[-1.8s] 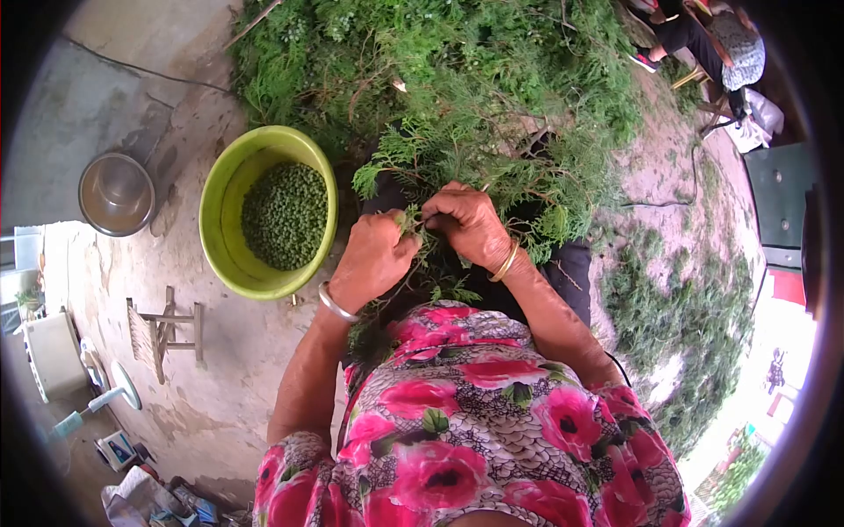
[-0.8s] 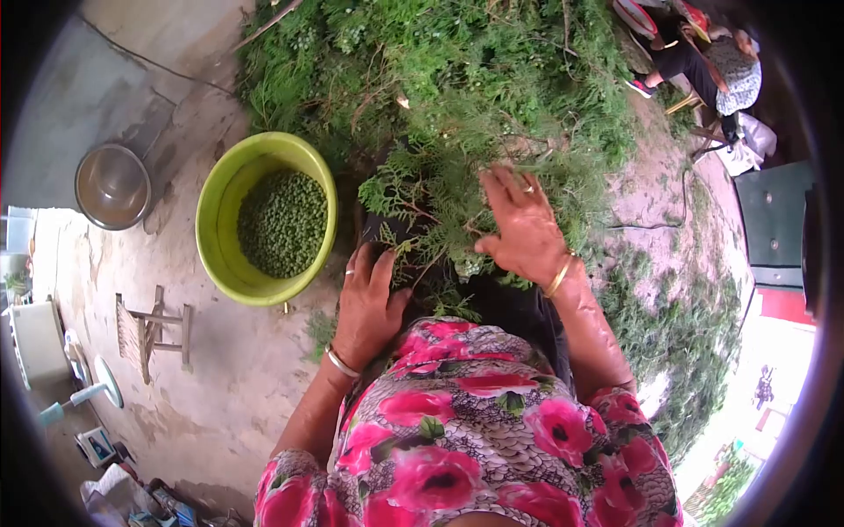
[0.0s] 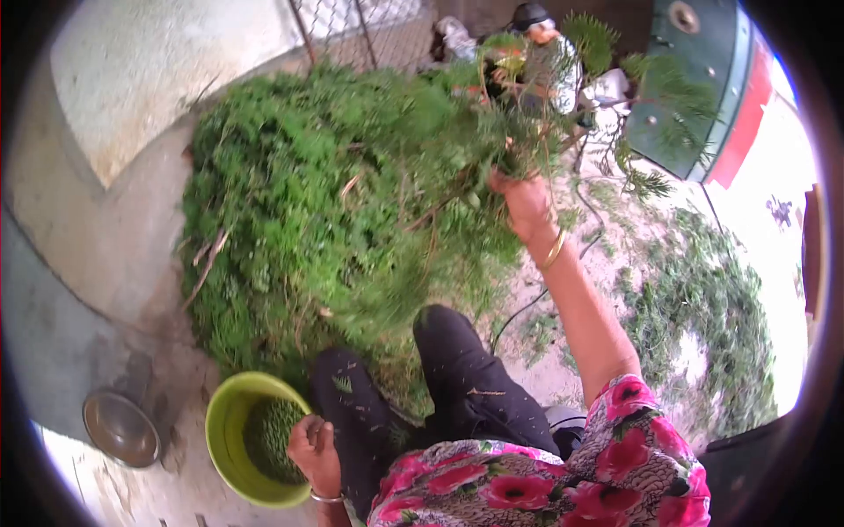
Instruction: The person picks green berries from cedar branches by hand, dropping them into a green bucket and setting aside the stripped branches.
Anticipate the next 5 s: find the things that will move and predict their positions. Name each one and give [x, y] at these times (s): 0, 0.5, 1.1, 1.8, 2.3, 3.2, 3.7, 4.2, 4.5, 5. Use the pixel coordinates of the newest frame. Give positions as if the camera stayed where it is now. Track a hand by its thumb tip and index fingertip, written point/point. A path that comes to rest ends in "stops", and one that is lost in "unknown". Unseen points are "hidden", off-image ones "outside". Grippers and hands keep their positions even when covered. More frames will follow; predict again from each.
large cedar branch: [488, 169] [519, 236] [505, 262] [487, 301] [493, 292] [429, 318] [371, 373] [710, 274] hidden hidden
left hand: [328, 426]/[317, 419] [466, 345]/[462, 328] [509, 348]/[516, 337] [394, 376]/[384, 367] [410, 329]/[430, 329] [253, 338]/[278, 340] [228, 365]/[244, 368] [231, 389]/[243, 386] [251, 381]/[265, 382] [252, 394]/[263, 395]
right hand: [488, 170]/[487, 165] [504, 262]/[501, 252] [521, 283]/[505, 278] [522, 284]/[504, 279] [490, 303]/[489, 293] [467, 357]/[467, 331] [402, 397]/[409, 389] [719, 273]/[718, 283] [667, 327]/[666, 330] [523, 261]/[518, 265]

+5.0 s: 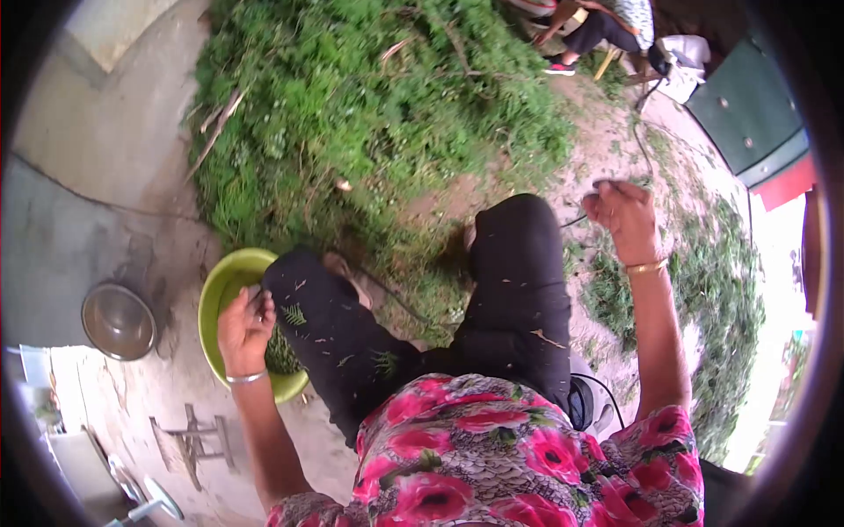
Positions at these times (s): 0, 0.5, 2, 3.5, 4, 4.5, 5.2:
small cluster of green cedar berries: hidden hidden hidden [407, 112] [390, 120] [388, 131] [384, 136]
left hand: [243, 286]/[256, 287] [366, 205]/[361, 207] [454, 330]/[454, 325] [377, 114]/[383, 117] [385, 132]/[381, 129] [380, 131]/[380, 134] [380, 139]/[378, 144]
right hand: [603, 186]/[593, 187] [439, 127]/[436, 134] [487, 123]/[477, 135] [412, 109]/[407, 111] [395, 123]/[396, 122] [391, 122]/[393, 125] [388, 129]/[394, 131]

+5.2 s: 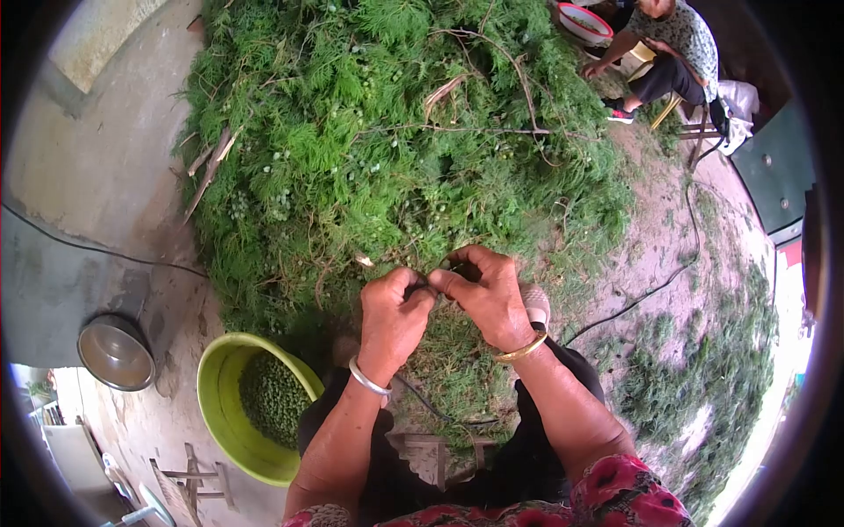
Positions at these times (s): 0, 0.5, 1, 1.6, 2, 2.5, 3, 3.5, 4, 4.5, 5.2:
small cluster of green cedar berries: [433, 281] [441, 289] [428, 267] [432, 268] [447, 287] [463, 289] [515, 261] [473, 271] [491, 269] [517, 276] [506, 279]
left hand: [425, 286]/[422, 295] [429, 291]/[429, 291] [425, 276]/[418, 282] [419, 274]/[426, 275] [438, 295]/[441, 294] [444, 300]/[445, 303] [474, 300]/[489, 301] [429, 269]/[457, 259] [452, 313]/[453, 310] [437, 359]/[425, 325] [445, 369]/[440, 353]
right hand: [440, 272]/[447, 270] [481, 239]/[471, 242] [435, 276]/[441, 274] [450, 268]/[444, 269] [450, 265]/[451, 277] [458, 262]/[464, 283] [514, 224]/[506, 237] [456, 278]/[467, 272] [485, 274]/[473, 265] [517, 257]/[513, 263] [528, 262]/[504, 268]

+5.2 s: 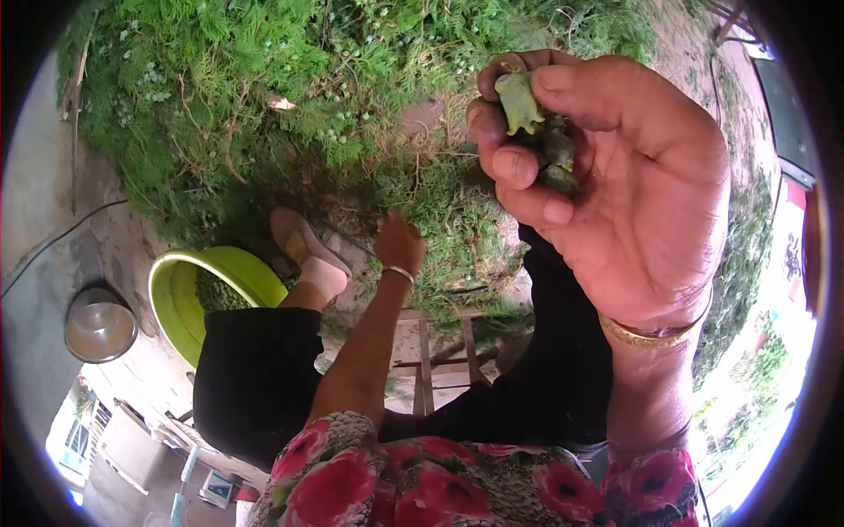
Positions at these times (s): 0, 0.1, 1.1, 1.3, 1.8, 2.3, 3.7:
small cluster of green cedar berries: [534, 125] [551, 118] hidden hidden hidden hidden hidden
small leafy cedar branch: hidden hidden hidden hidden [305, 177] [241, 184] [258, 171]
left hand: [414, 231]/[404, 210] [405, 205]/[392, 188] [272, 160]/[277, 122] [279, 190]/[260, 143] [258, 114]/[252, 99] [151, 175]/[171, 145] [166, 131]/[154, 110]
right hand: [617, 78]/[526, 82] [604, 61]/[514, 57] [433, 87]/[428, 83] [394, 158]/[400, 136] [469, 73]/[456, 100] [328, 215]/[347, 217] [306, 180]/[343, 168]

